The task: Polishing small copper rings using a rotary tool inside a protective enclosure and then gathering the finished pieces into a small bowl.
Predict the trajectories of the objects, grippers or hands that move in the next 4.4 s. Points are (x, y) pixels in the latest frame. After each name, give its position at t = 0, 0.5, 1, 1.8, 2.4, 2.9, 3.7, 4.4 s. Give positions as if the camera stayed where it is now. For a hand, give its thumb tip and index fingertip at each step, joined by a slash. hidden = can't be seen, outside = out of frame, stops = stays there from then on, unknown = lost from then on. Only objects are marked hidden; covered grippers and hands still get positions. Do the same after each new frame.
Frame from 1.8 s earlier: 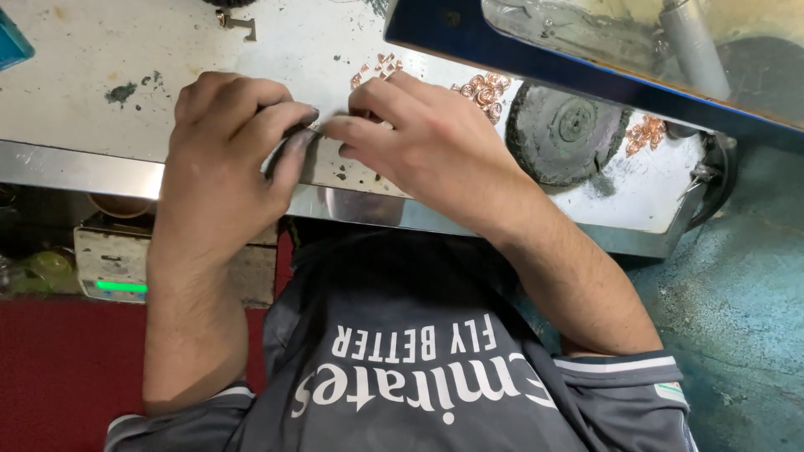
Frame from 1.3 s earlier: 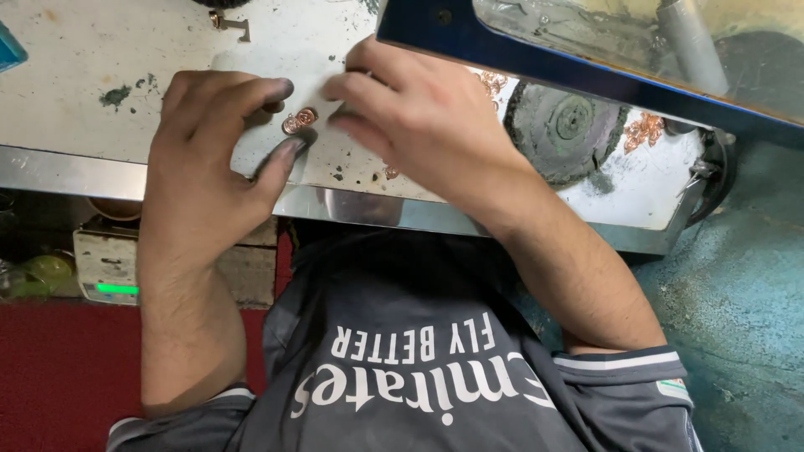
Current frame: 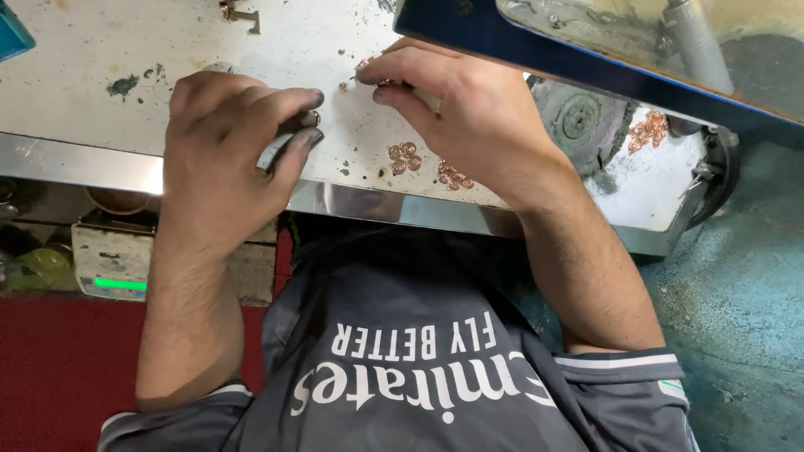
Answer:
small copper ring: (312, 119) (374, 164) stops
left hand: (312, 128)/(308, 103) (317, 131)/(311, 108) (315, 128)/(311, 105) (310, 121)/(310, 103) (318, 124)/(322, 116) (310, 134)/(335, 123) (357, 159)/(359, 153) (355, 155)/(358, 151)
right hand: (379, 91)/(363, 75) (404, 104)/(381, 91) (423, 108)/(380, 100) (438, 137)/(387, 127) (445, 130)/(387, 133) (515, 117)/(474, 118) (422, 53)/(424, 45) (441, 39)/outside

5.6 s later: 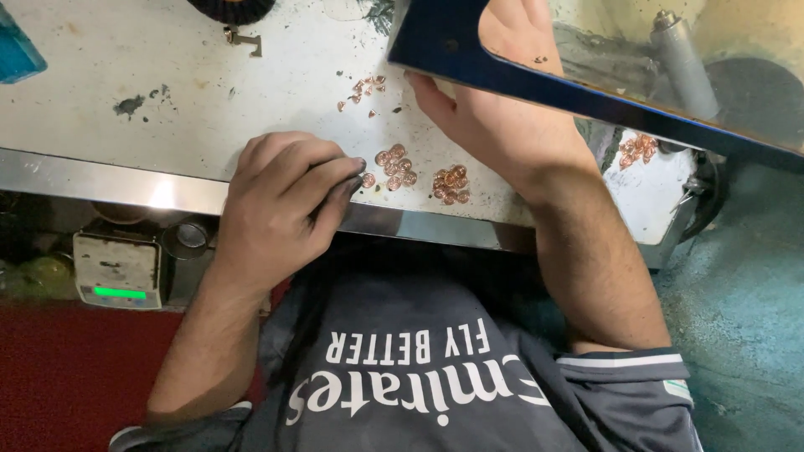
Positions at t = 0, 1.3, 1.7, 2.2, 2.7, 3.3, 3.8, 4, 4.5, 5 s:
bunch of tiny copper bits: (368, 87) (368, 87) (368, 87) (353, 91) (351, 96) stops
right hand: (417, 59)/(435, 51) (402, 61)/(420, 53) (378, 119)/(384, 103) (381, 83)/(378, 58) (365, 79)/(370, 62) (370, 86)/(365, 58) (412, 72)/(442, 50) (426, 67)/(441, 45) (396, 74)/(408, 71) (412, 76)/(398, 76)

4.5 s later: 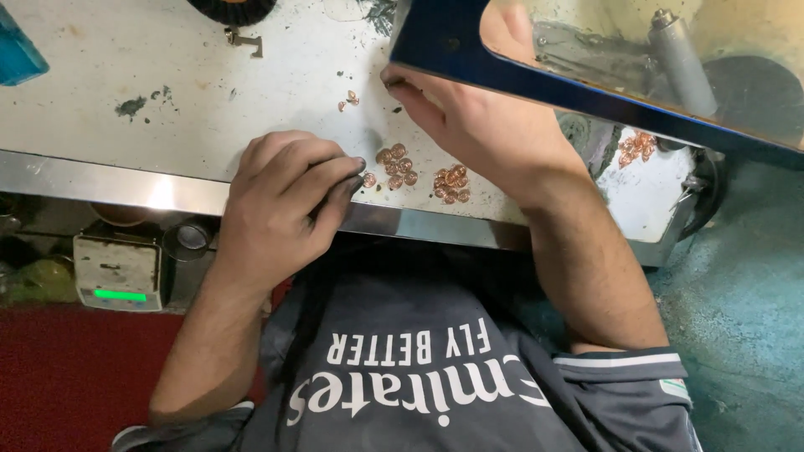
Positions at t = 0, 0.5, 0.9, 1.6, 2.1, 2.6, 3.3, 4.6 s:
left hand: (356, 174)/(356, 167) (356, 172)/(357, 168) (356, 173)/(354, 167) (357, 175)/(356, 166) (356, 175)/(356, 167) (357, 174)/(355, 167) (356, 174)/(355, 168) (346, 166)/(345, 151)
right hand: (395, 76)/(408, 73) (411, 78)/(397, 77) (419, 62)/(422, 50) (410, 69)/(422, 71) (415, 54)/(413, 61) (410, 68)/(403, 62) (432, 58)/(405, 68) (443, 59)/(424, 61)

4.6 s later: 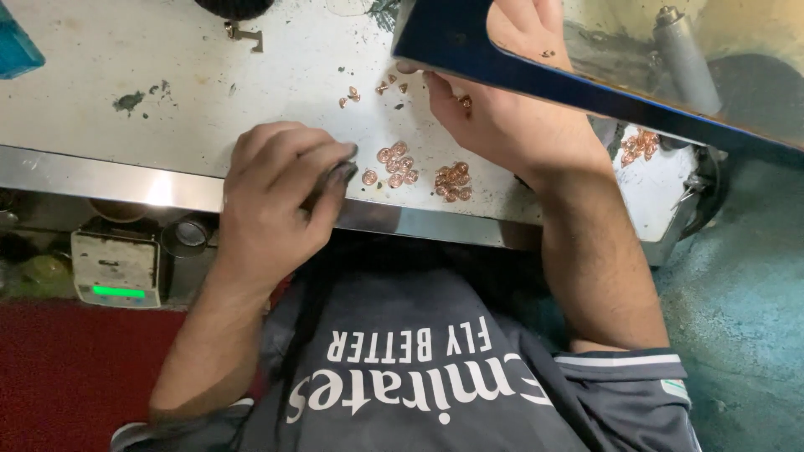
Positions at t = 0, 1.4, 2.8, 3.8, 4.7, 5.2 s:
small brown clay bowl: (119, 211) (119, 211) (119, 211) hidden (257, 253) (356, 203)
bunch of tiny copper bits: (352, 95) (378, 92) (392, 96) stops
left hand: (346, 163)/(345, 148) (359, 102)/(369, 90) (144, 248)/(141, 247) (108, 200)/(91, 220) (204, 250)/(206, 194) (302, 202)/(313, 152)
right hand: (445, 55)/(425, 57) (413, 93)/(400, 80) (526, 225)/(525, 226) (534, 221)/(540, 214) (460, 194)/(449, 183) (453, 184)/(451, 179)

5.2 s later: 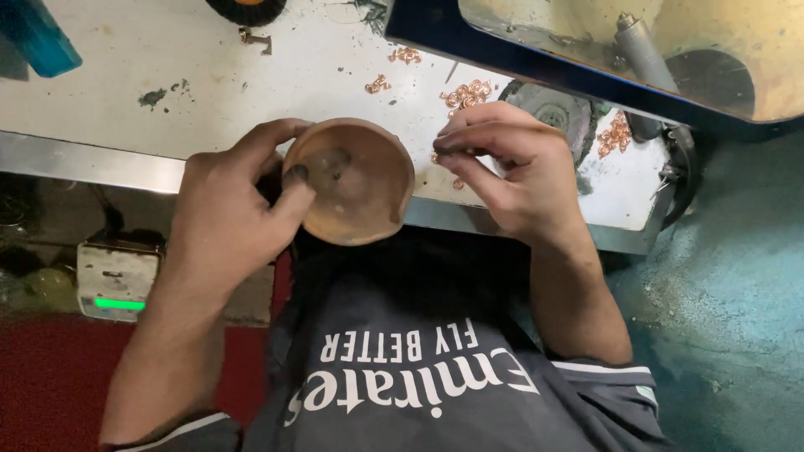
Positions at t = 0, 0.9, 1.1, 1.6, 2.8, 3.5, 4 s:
small brown clay bowl: (348, 181) (290, 141) stops
cluster of flat copper rings: (394, 156) (394, 156) (394, 156) (394, 156) (381, 167) (335, 150) (292, 135)
left hand: (298, 178)/(308, 134) (232, 137)/(231, 94) (229, 130)/(209, 91) (268, 234)/(269, 218) (370, 206)/(372, 168) (387, 193)/(387, 174) (381, 211)/(388, 193)
right hand: (435, 155)/(434, 150) (458, 185)/(465, 180) (449, 167)/(436, 150) (441, 170)/(441, 164) (388, 168)/(375, 149) (385, 141)/(372, 137) (426, 173)/(425, 144)

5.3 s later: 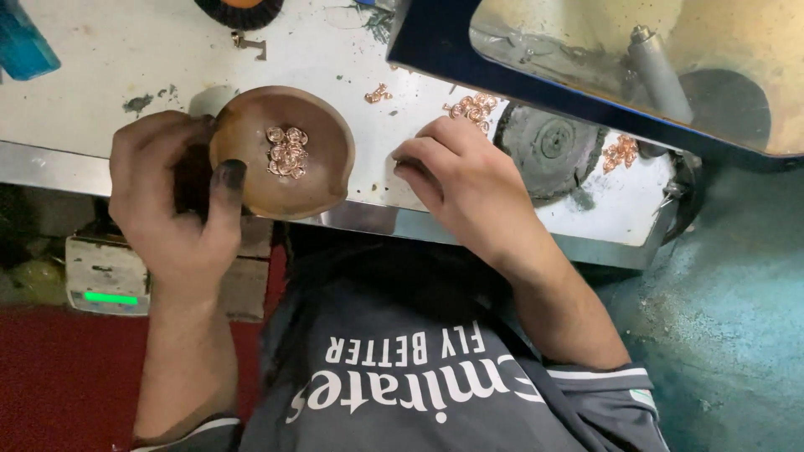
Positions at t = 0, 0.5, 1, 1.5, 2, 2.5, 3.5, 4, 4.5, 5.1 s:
left hand: (226, 159)/(202, 127) (214, 154)/(198, 130) (219, 153)/(209, 134) stops
right hand: (402, 166)/(400, 159) (380, 120)/(371, 85) (381, 107)/(376, 99) (391, 97)/(381, 99) (369, 125)/(333, 122) (397, 110)/(397, 98) (414, 73)/(397, 47) (393, 86)/(396, 97) (369, 149)/(340, 133) (407, 116)/(396, 97)

